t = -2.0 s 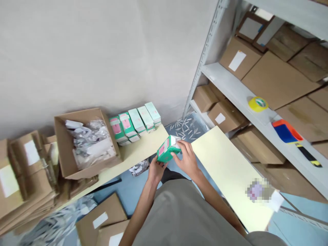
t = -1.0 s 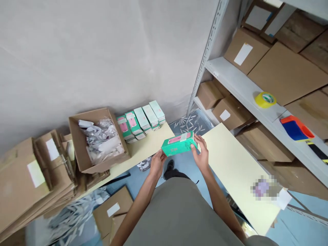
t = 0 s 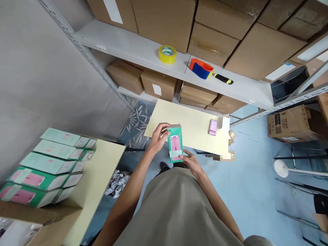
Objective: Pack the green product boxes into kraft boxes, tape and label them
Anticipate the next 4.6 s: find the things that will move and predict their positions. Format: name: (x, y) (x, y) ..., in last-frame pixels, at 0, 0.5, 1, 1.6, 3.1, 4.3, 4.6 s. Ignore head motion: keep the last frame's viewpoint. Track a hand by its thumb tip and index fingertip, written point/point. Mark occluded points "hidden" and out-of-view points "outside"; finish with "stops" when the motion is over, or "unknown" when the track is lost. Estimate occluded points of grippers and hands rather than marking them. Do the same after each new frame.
green and pink product box: (175, 143) (182, 125) (185, 112) (179, 111) (184, 118) (190, 123) (191, 122)
left hand: (171, 131)/(170, 126) (181, 113)/(178, 108) (187, 114)/(183, 112) (183, 121)/(175, 116) (186, 128)/(178, 125) (194, 133)/(188, 131) (192, 130)/(185, 128)
right hand: (179, 155)/(180, 151) (188, 133)/(184, 134) (191, 121)/(187, 122) (181, 117)/(184, 110) (189, 118)/(187, 113) (197, 117)/(191, 117) (197, 117)/(192, 114)

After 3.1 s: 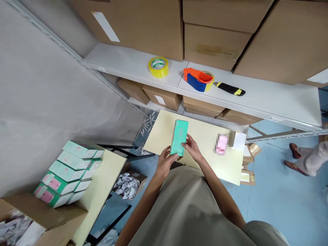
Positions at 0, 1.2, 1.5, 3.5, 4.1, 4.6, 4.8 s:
green and pink product box: (179, 138) (186, 145) (187, 144) (164, 125) stops
left hand: (177, 154)/(171, 146) (185, 163)/(181, 157) (182, 159)/(178, 152) (152, 146)/(153, 146) (105, 190)/(103, 189) outside outside
right hand: (181, 143)/(182, 133) (191, 142)/(186, 139) (190, 142)/(188, 135) (166, 130)/(167, 128) (128, 174)/(136, 170) outside/(57, 238) outside

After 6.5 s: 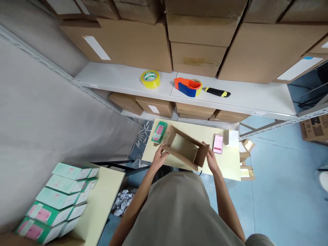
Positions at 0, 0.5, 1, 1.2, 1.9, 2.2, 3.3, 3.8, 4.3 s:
orange and blue tape dispenser: (188, 87) (188, 87) (188, 87) (188, 87) (188, 87) (188, 87) hidden (179, 147) (178, 155)
left hand: (169, 151)/(167, 143) (171, 141)/(168, 131) (174, 152)/(176, 146) (177, 162)/(174, 147) (177, 152)/(174, 148) (177, 148)/(174, 145) (172, 118)/(176, 116) (171, 159)/(170, 158) (160, 149)/(166, 147)
right hand: (204, 148)/(201, 143) (202, 146)/(208, 140) (197, 135)/(196, 137) (196, 141)/(193, 142) (197, 151)/(200, 147) (197, 146)/(197, 145) unknown

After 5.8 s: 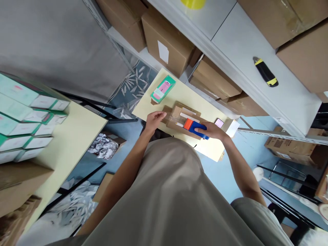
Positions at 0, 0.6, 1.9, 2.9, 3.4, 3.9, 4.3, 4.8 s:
orange and blue tape dispenser: (196, 128) (195, 126) (213, 134) (235, 44) (238, 45) stops
left hand: (167, 113)/(166, 114) (171, 113)/(167, 109) (175, 114)/(171, 113) (198, 93)/(204, 89) (181, 119)/(176, 114) (173, 116)/(173, 115) (164, 120)/(166, 119) (163, 104)/(166, 105)
right hand: (194, 129)/(199, 132) (192, 127)/(199, 129) (211, 134)/(213, 135) (235, 57)/(249, 42) (194, 125)/(206, 125) (205, 129)/(201, 129) (205, 131)/(197, 133) (215, 126)/(203, 121)

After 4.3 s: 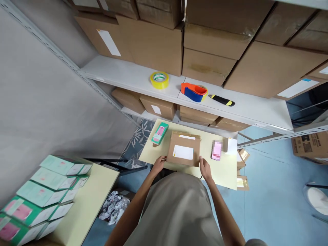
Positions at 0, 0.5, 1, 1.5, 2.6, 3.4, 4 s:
kraft shipping box: (183, 149) (182, 147) (180, 149) (183, 150) (88, 206) (70, 217) (68, 219)
left hand: (166, 157)/(167, 155) (161, 144)/(164, 143) (163, 149)/(159, 145) (169, 154)/(169, 145) outside outside outside
right hand: (202, 155)/(198, 160) (207, 148)/(198, 147) (194, 152)/(202, 147) (200, 149)/(204, 144) (88, 188)/(100, 174) (52, 210)/(68, 194) (50, 209)/(66, 197)

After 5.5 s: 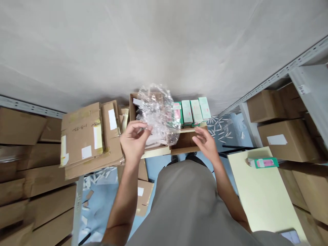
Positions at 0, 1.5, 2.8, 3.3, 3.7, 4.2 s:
kraft shipping box: (187, 139) (187, 139) (187, 139) (188, 140) (189, 141) (241, 177)
clear crumpled plastic wrap: (158, 114) (184, 139) (188, 137) (188, 140) (191, 142) (243, 176)
left hand: (152, 127)/(146, 128) (168, 112)/(160, 113) (175, 146)/(175, 139) (169, 145)/(166, 146) (173, 143)/(169, 142) (221, 159)/(217, 155)
right hand: (193, 138)/(196, 126) (192, 145)/(188, 141) (191, 141)/(190, 139) (209, 139)/(210, 136) (210, 140)/(208, 141) (269, 192)/(264, 190)

